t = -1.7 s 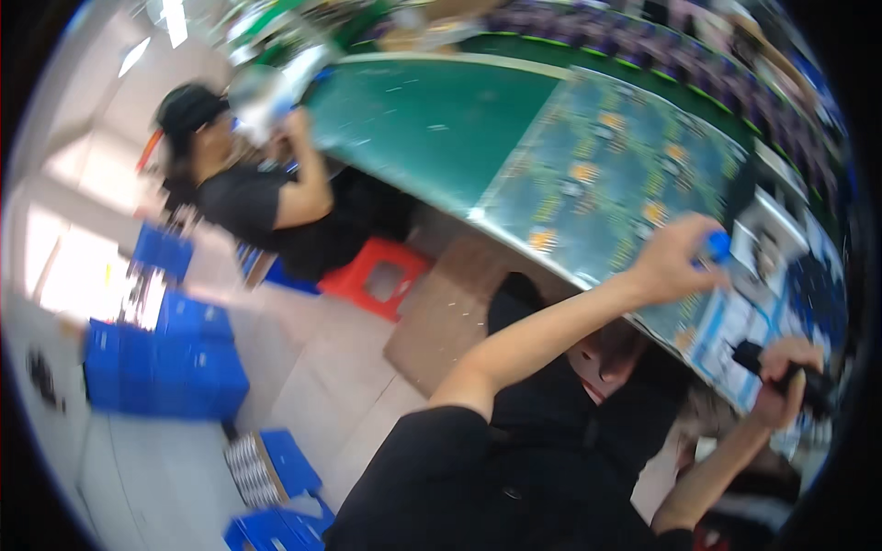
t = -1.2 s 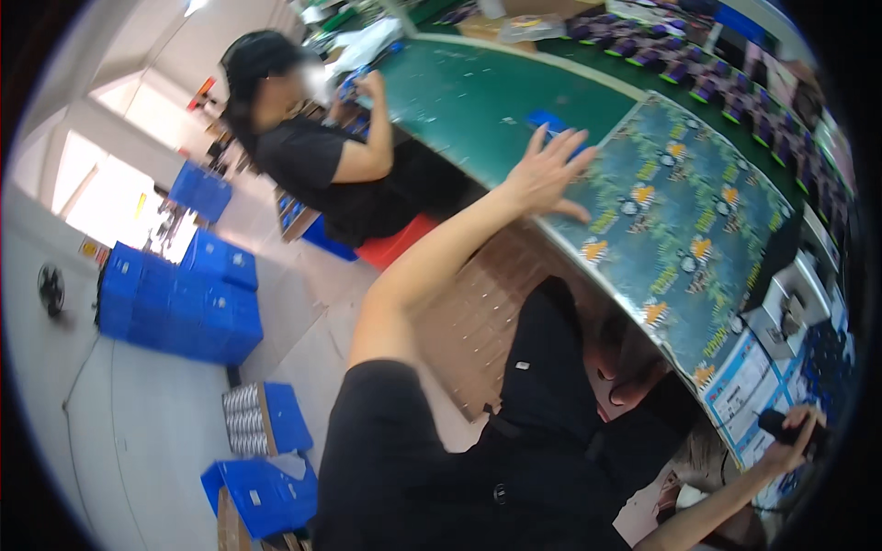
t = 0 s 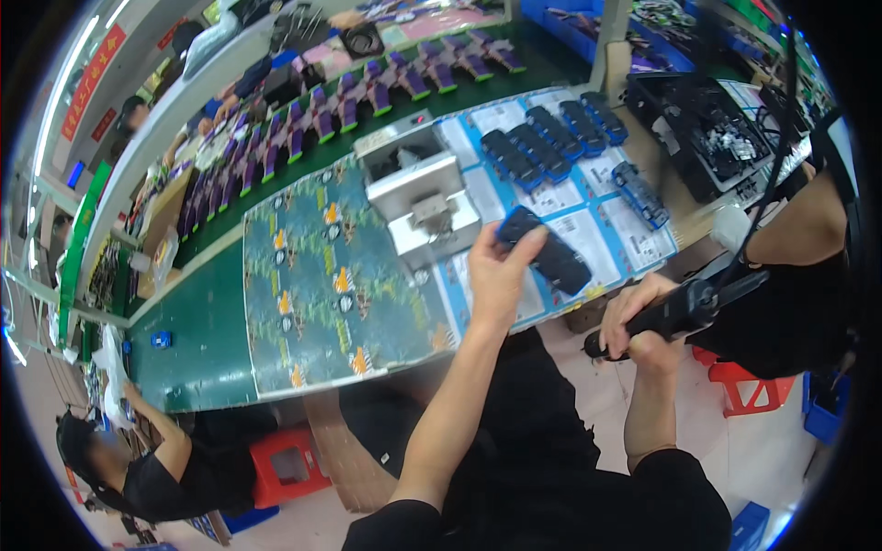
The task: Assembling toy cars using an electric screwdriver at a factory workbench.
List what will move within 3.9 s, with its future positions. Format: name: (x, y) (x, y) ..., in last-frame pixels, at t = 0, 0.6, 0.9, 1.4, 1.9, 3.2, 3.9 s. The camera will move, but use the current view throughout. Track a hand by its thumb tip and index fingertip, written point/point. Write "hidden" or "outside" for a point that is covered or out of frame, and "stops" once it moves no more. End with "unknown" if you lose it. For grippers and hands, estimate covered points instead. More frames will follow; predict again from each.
black electric screwdriver: (659, 317) (535, 314) (509, 318) (483, 299) (498, 181) (492, 267) (491, 279)
blue toy car: (544, 251) (434, 325) (450, 323) (449, 326) (448, 329) (459, 326) (459, 329)
left hand: (537, 232)/(526, 223) (404, 292)/(433, 288) (452, 291)/(454, 286) (447, 296)/(451, 290) (444, 295)/(454, 293) (459, 293)/(457, 284) (461, 299)/(456, 286)
right hand: (632, 343)/(630, 314) (531, 321)/(528, 301) (575, 324)/(537, 290) (500, 286)/(484, 269) (466, 152)/(477, 148) (489, 256)/(477, 243) (489, 270)/(478, 257)

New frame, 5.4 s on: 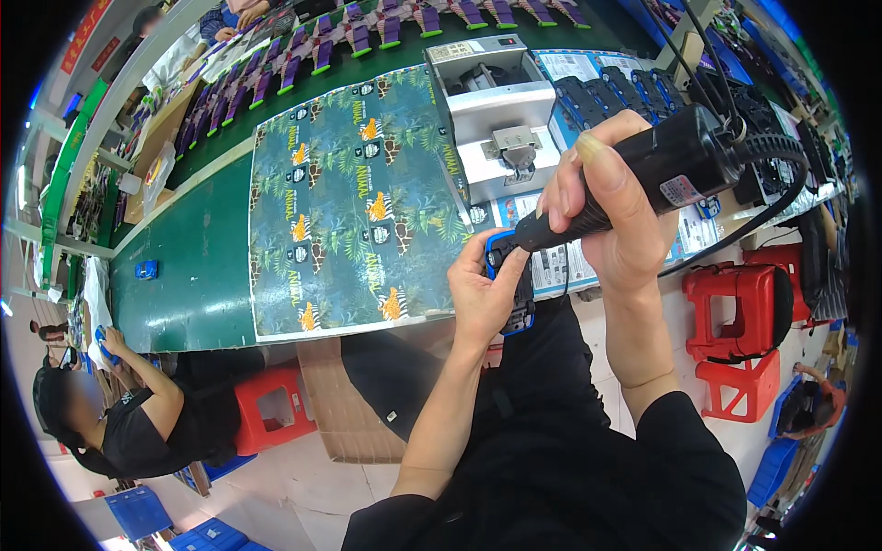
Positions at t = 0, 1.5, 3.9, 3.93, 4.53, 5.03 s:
black electric screwdriver: (631, 182) (625, 249) (559, 258) (560, 257) (660, 226) (650, 194)
blue toy car: (510, 282) (530, 303) (357, 276) (360, 277) (303, 304) (221, 294)
left hand: (524, 251)/(513, 233) (518, 244)/(513, 234) (481, 236)/(457, 203) (481, 235)/(457, 204) (471, 212)/(455, 189) (304, 285)/(270, 235)
right hand: (590, 153)/(582, 157) (572, 292)/(578, 243) (557, 301)/(534, 252) (557, 299)/(535, 251) (681, 202)/(658, 200) (640, 162)/(636, 163)

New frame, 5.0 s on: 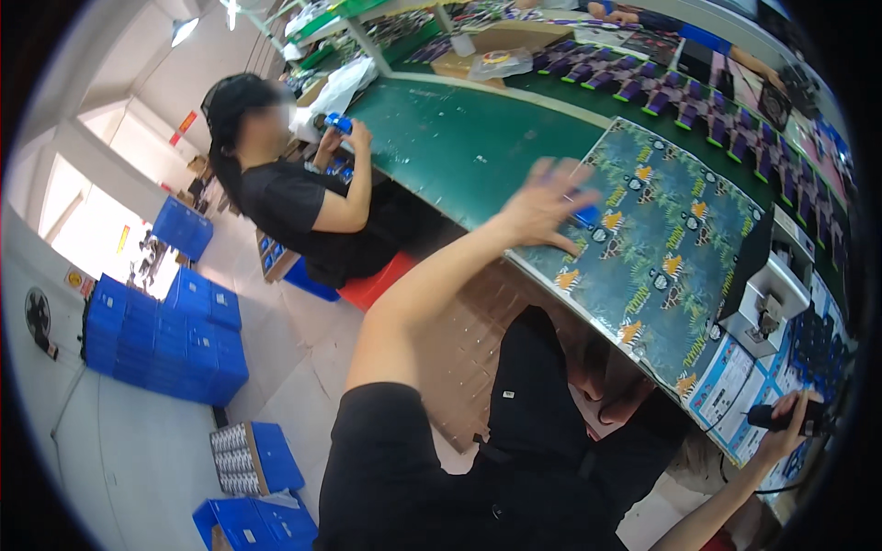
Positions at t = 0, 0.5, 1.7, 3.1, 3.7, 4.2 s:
black electric screwdriver: (788, 417) (785, 421) hidden (827, 380) (824, 305) (805, 393)
blue toy car: (580, 209) (521, 110) stops
blue toy car: hidden hidden (725, 391) (704, 368) (704, 369) (696, 375)
left hand: (571, 255)/(585, 200) (646, 316)/(661, 295) (725, 374)/(726, 366) (707, 351)/(708, 348) (708, 348)/(705, 349) (711, 359)/(708, 355)
right hand: (801, 392)/(799, 390) (775, 405)/(778, 403) unknown

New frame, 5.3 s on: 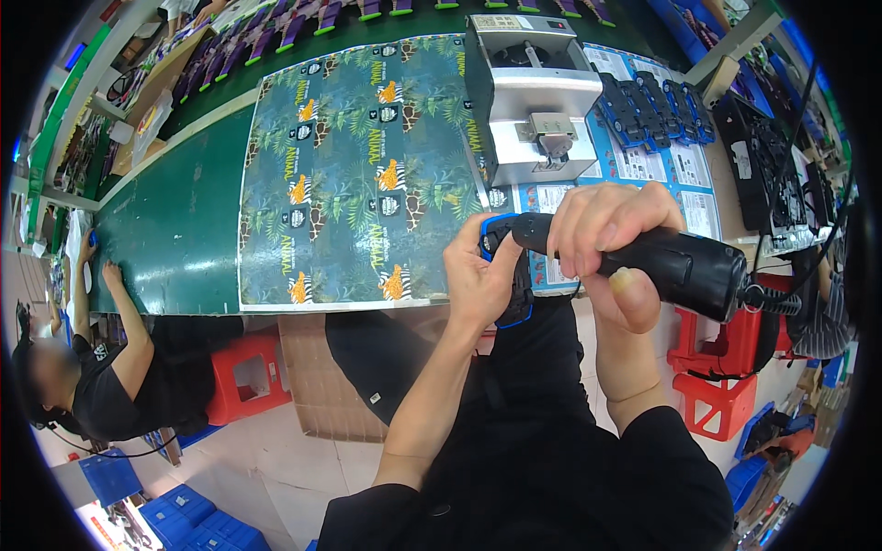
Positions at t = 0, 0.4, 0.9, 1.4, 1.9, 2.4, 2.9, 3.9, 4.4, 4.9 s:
black electric screwdriver: (634, 255) (655, 266) (674, 113) (642, 158) (645, 264) (589, 269) (629, 251) (682, 225) (708, 249) (715, 255)
blue toy car: (507, 271) (520, 289) (474, 248) (480, 254) (478, 247) (444, 267) (445, 273) (168, 227) (89, 214) (89, 214)
left hand: (520, 232)/(511, 224) (516, 229)/(509, 220) (470, 226)/(453, 192) (487, 230)/(468, 202) (495, 222)/(470, 191) (522, 220)/(482, 168) (526, 216)/(491, 169) (250, 256)/(208, 228) (482, 208)/(486, 171) (611, 126)/(580, 83)
right hand: (616, 287)/(615, 235) (641, 281)/(628, 233) (632, 64)/(635, 78) (612, 113)/(604, 141) (640, 273)/(614, 244) (644, 283)/(626, 258) unknown

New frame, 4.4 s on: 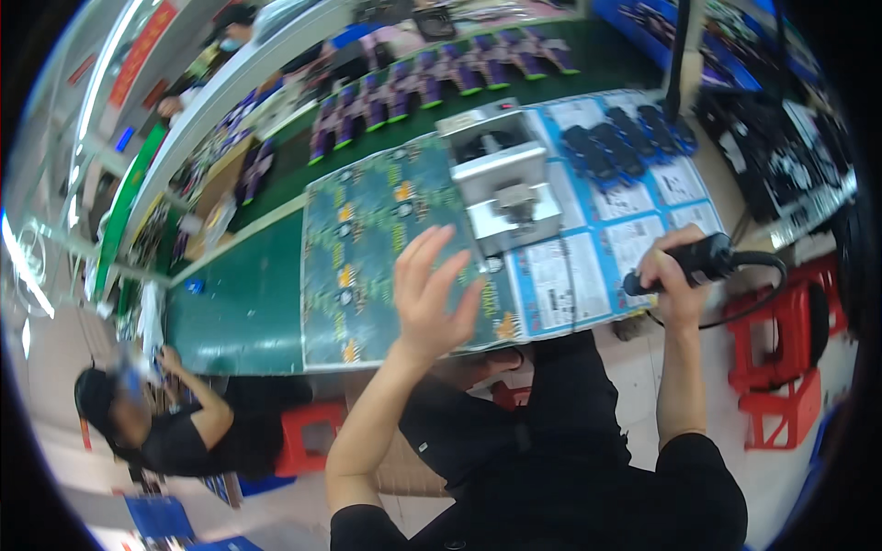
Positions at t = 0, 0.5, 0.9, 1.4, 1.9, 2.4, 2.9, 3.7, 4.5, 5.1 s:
black electric screwdriver: (682, 266) (699, 269) (690, 265) (696, 269) (557, 187) (532, 194) (496, 282) (485, 286) (577, 186) (537, 184)
blue toy car: (588, 157) (602, 170) (613, 167) (420, 289) (452, 321) (454, 326) (452, 330) (448, 331) (428, 310) (436, 312)
left hand: (472, 276)/(462, 249) (600, 175)/(568, 142) (617, 170)/(592, 138) (408, 272)/(401, 250) (441, 293)/(454, 288) (467, 294)/(470, 285) (474, 293)/(479, 286) (477, 299)/(475, 289) (433, 292)/(431, 277) (456, 297)/(438, 278)
right hand: (651, 256)/(664, 248) (675, 264)/(683, 250) (672, 253)/(676, 245) (687, 245)/(689, 241) (509, 172)/(523, 178) (497, 171)/(510, 186) (489, 266)/(480, 254) (423, 309)/(443, 286) (548, 164)/(540, 172) (496, 171)/(511, 191)

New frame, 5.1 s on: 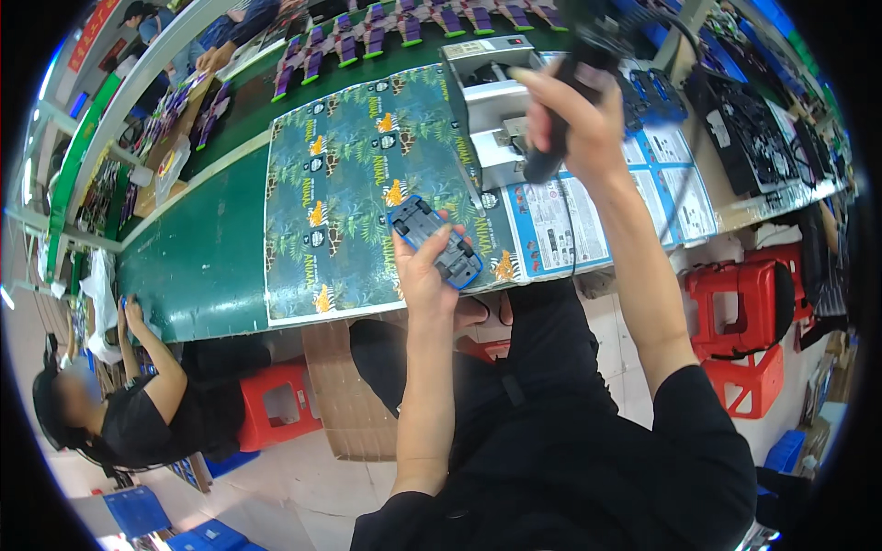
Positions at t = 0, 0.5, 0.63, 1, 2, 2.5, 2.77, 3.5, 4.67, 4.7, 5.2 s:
black electric screwdriver: (572, 99) (569, 215) (557, 217) (545, 238) (652, 197) (652, 183) (649, 183) (676, 198) (682, 143) (671, 131) (571, 80)
blue toy car: (436, 241) (414, 244) (406, 245) (377, 249) (395, 257) (344, 232) (209, 241) (129, 227) stops
blue toy car: (613, 104) (613, 104) (613, 104) (613, 104) (613, 104) (613, 104) (613, 104) (628, 109) (433, 239) (439, 242) (466, 248)
left hand: (444, 231)/(421, 211) (453, 223)/(427, 202) (452, 223)/(426, 203) (469, 219)/(441, 196) (362, 214)/(426, 187) (446, 252)/(432, 193) (293, 265)/(257, 219) (617, 128)/(604, 96) (383, 203)/(418, 199) (390, 208)/(424, 204) (464, 215)/(463, 208)
right hand: (531, 78)/(538, 104) (565, 220)/(543, 205) (538, 223)/(525, 208) (547, 259)/(534, 229) (628, 184)/(633, 179) (627, 164)/(637, 163) (630, 167)/(632, 163) (631, 197)/(644, 184) (655, 118)/(651, 115) (648, 106)/(643, 103) (512, 73)/(528, 82)

